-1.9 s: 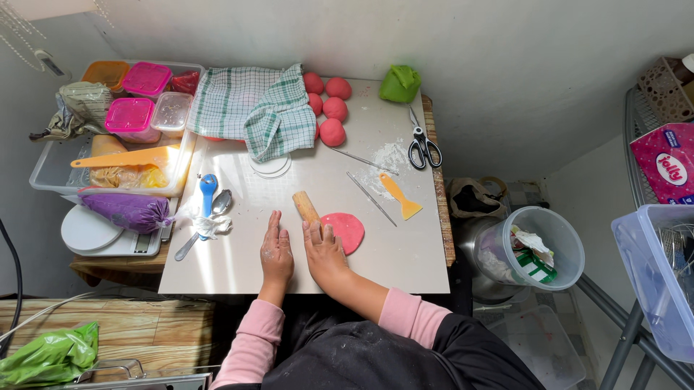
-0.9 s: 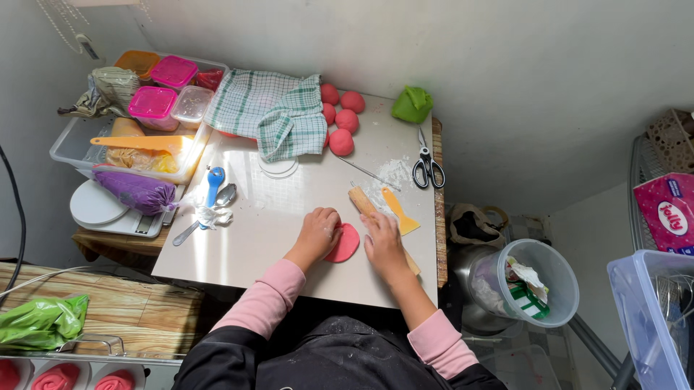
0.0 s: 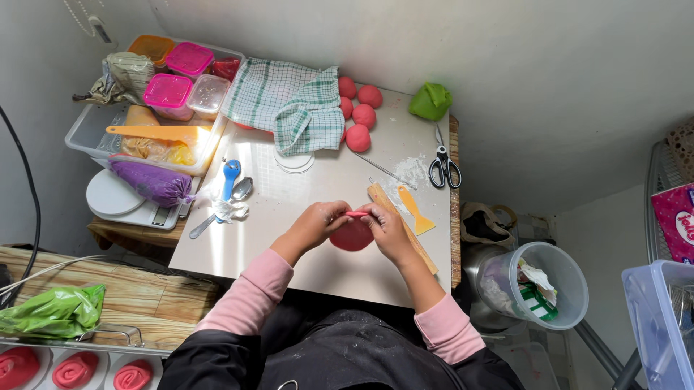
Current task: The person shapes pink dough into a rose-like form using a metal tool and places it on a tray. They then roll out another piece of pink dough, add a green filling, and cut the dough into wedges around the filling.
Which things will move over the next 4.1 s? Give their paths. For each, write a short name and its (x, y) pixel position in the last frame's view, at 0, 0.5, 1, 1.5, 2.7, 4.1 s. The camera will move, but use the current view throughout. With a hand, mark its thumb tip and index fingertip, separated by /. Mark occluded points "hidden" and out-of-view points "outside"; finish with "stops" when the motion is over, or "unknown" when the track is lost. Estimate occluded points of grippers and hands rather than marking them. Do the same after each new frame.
wooden rolling pin: (402, 229) (402, 229) (402, 229) (402, 229) (395, 224) (352, 243)
left hand: (350, 219)/(351, 217) (340, 262)/(326, 231) (348, 268)/(324, 228) (342, 267)/(323, 227) (349, 274)/(333, 228) (312, 240)/(297, 213)
right hand: (358, 216)/(353, 214) (373, 251)/(372, 238) (372, 198)/(382, 181) (326, 257)/(337, 221) (383, 224)/(395, 202) (368, 260)/(371, 239)

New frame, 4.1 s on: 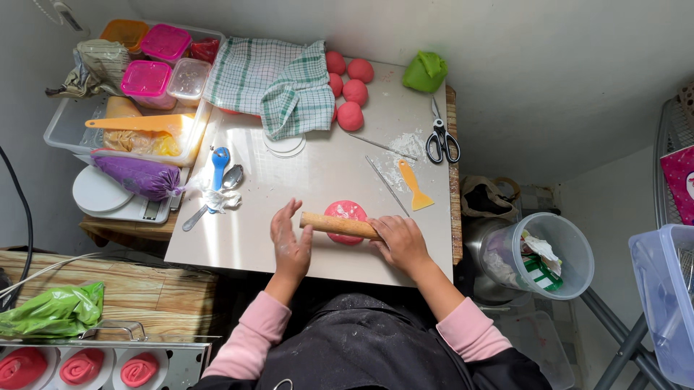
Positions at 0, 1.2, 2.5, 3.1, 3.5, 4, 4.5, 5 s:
wooden rolling pin: (351, 227) (356, 205) (370, 215) (349, 223) (372, 229) (358, 238) (332, 245) (321, 215)
left hand: (310, 228)/(292, 200) (327, 214)/(325, 198) (364, 184)/(353, 183) (341, 252)/(326, 232) (369, 284)/(360, 243) (345, 211)/(345, 194) (311, 248)/(308, 225) (316, 236)/(295, 226)
right hand: (369, 244)/(370, 222) (375, 216)/(379, 198) (374, 239)/(387, 230) (373, 208)/(364, 197) (390, 225)/(382, 214) (363, 260)/(372, 233) (357, 271)/(346, 246) (344, 198)/(339, 194)

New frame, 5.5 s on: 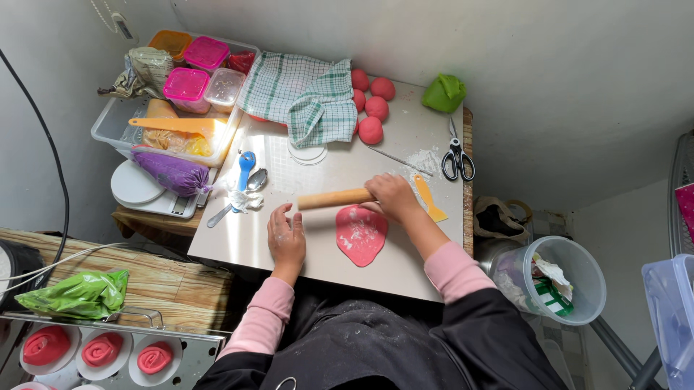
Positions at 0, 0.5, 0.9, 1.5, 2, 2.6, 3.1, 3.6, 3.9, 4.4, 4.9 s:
wooden rolling pin: (347, 197) (369, 208) (367, 224) (380, 222) (368, 239) (388, 252) (348, 236) (329, 243) (346, 229) (327, 228) (355, 252)
right hand: (360, 207)/(368, 187) (376, 212)/(383, 208) (369, 229)/(374, 213) (377, 226)/(386, 210) (371, 246)/(365, 237) (391, 268)/(384, 237) (337, 239)/(354, 212) (321, 245)/(331, 210) (332, 226)/(355, 195) (319, 234)/(323, 199) (341, 266)/(347, 232)

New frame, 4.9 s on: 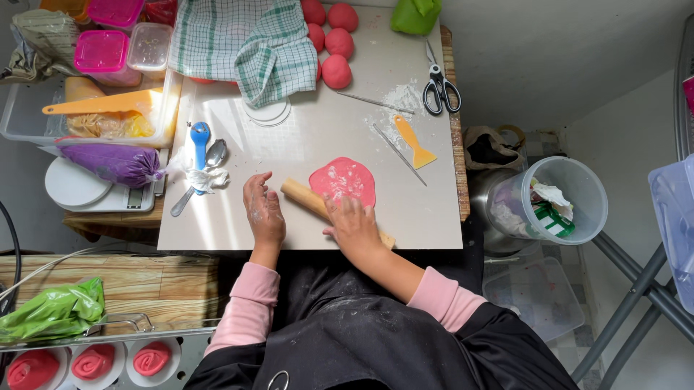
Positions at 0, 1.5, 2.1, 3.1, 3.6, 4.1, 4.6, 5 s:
wooden rolling pin: (337, 214) (354, 183) (381, 170) (312, 155) (321, 144) stops
left hand: (270, 191)/(269, 173) (231, 199)/(249, 182) (233, 197)/(250, 181) (295, 186)/(278, 162) (284, 169)/(273, 163) stops
right hand: (325, 231)/(324, 195) (347, 190)/(353, 161) (360, 176)/(374, 151) (338, 136)/(334, 123) (397, 183)/(398, 173) (402, 176)/(402, 168) (413, 26)/(430, 3) (412, 2)/outside

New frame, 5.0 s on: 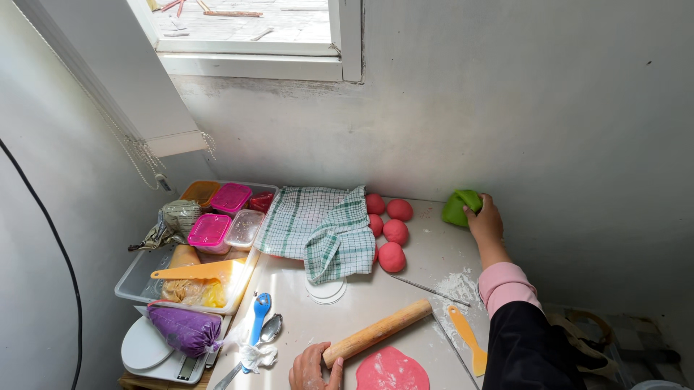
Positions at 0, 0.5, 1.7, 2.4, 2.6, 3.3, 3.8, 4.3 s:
green piping bag: (461, 208) (484, 211) outside outside outside outside stops
right hand: (466, 206)/(479, 196) (502, 186)/(505, 193) outside outside outside/(421, 389) outside outside/(422, 389) outside

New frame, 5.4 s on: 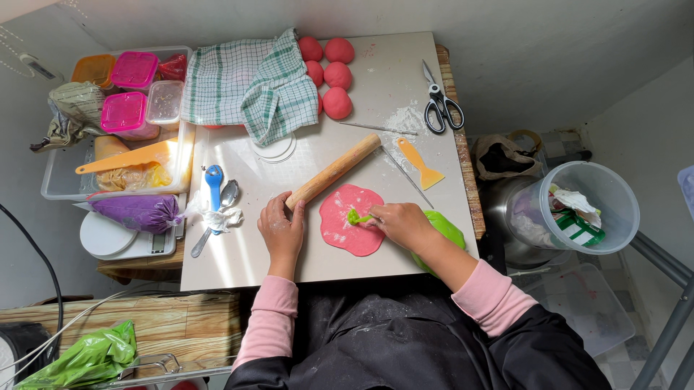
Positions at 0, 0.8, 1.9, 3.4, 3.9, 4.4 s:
green piping bag: (436, 236) (435, 234) (435, 234) (444, 234) (423, 54) (397, 58)
right hand: (372, 221)/(378, 219) (370, 216)/(376, 214) (372, 215)/(377, 215) (420, 195)/(425, 171) outside (404, 26)/(420, 8)

